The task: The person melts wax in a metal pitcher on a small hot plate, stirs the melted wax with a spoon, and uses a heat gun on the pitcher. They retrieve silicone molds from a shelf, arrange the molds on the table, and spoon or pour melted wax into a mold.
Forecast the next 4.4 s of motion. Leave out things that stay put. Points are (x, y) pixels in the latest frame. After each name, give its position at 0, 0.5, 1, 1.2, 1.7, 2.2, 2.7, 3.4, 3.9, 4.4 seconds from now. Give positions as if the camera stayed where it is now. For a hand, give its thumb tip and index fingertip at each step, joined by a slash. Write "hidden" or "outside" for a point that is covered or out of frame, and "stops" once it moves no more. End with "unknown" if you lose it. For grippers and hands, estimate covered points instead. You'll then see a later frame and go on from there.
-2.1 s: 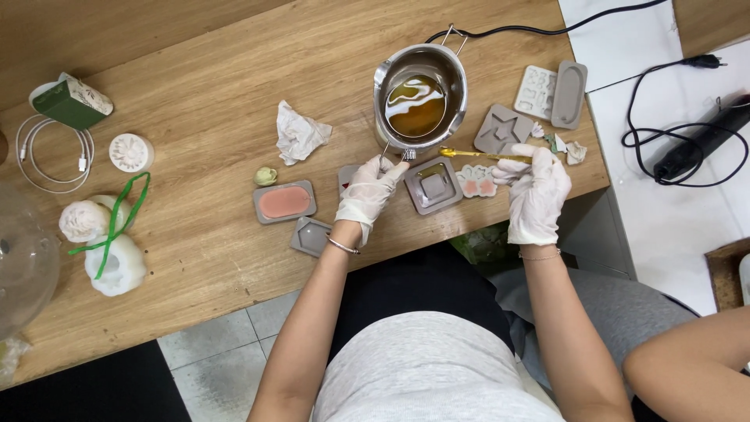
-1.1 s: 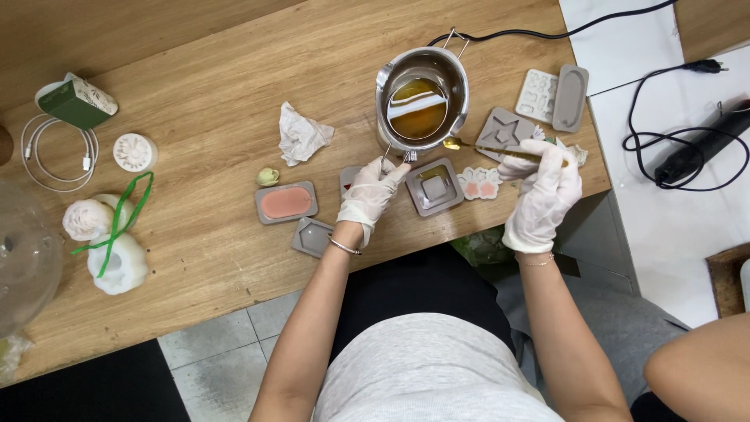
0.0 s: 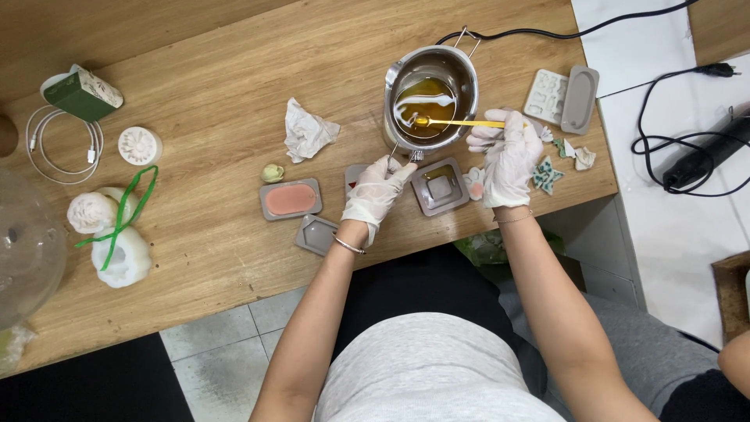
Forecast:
long gold spoon: (466, 123) (498, 147) (490, 172) (473, 180) (486, 132) (462, 124) (462, 128) (498, 159) (477, 176) (503, 147)
right hand: (519, 113)/(495, 114) (556, 140)/(530, 140) (521, 166)/(504, 168) (492, 177)/(487, 173) (540, 126)/(512, 125) (506, 113)/(484, 115) (510, 118)/(487, 120) (552, 153)/(527, 154) (501, 173)/(492, 171) (560, 146)/(531, 147)

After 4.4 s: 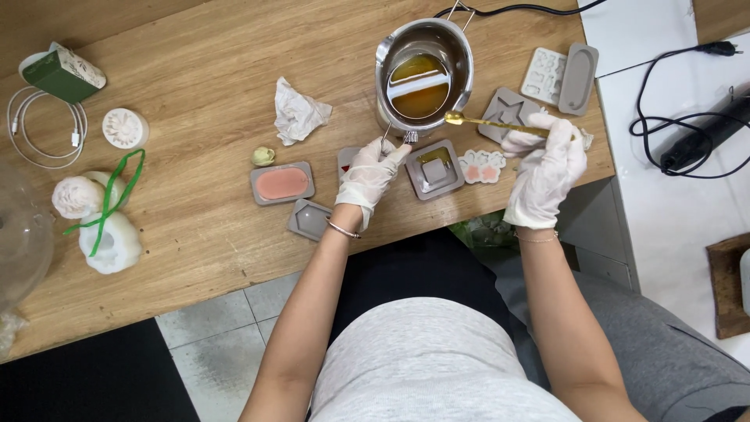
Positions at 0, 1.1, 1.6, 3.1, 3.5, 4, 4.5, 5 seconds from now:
long gold spoon: (506, 125) (456, 112) (488, 122) (469, 121) (460, 114) (457, 113) (469, 118) (502, 165)
right hand: (565, 123)/(535, 124) (505, 100)/(481, 102) (543, 116)/(516, 117) (515, 115)/(492, 114) (506, 103)/(482, 105) (503, 102)/(481, 104) (522, 114)/(498, 113) (546, 161)/(526, 161)

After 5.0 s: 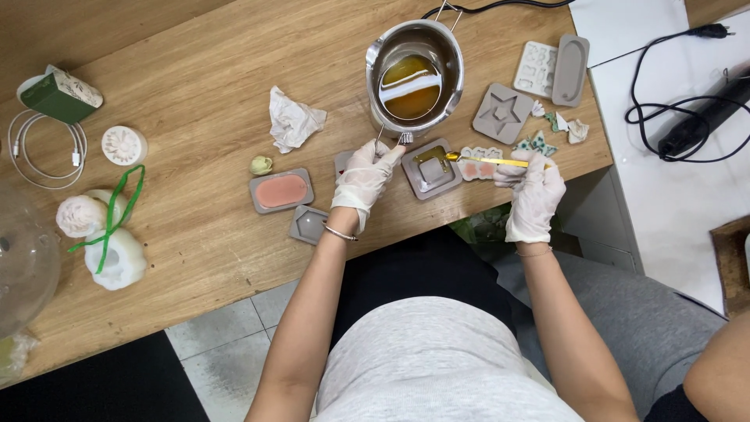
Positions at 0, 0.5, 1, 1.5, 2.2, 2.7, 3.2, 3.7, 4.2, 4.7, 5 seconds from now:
long gold spoon: (496, 161) (466, 169) (489, 128) (499, 163) hidden hidden (532, 136) (475, 102) (462, 99) (452, 104) (452, 105)
right hand: (539, 154)/(519, 155) (478, 169)/(475, 164) (550, 124)/(520, 123) (558, 144)/(529, 145) (400, 149)/(420, 157) (403, 150)/(424, 153) (583, 103)/(537, 127) (500, 89)/(483, 90) (496, 86)/(473, 89) (483, 97)/(462, 96) (491, 102)/(469, 97)

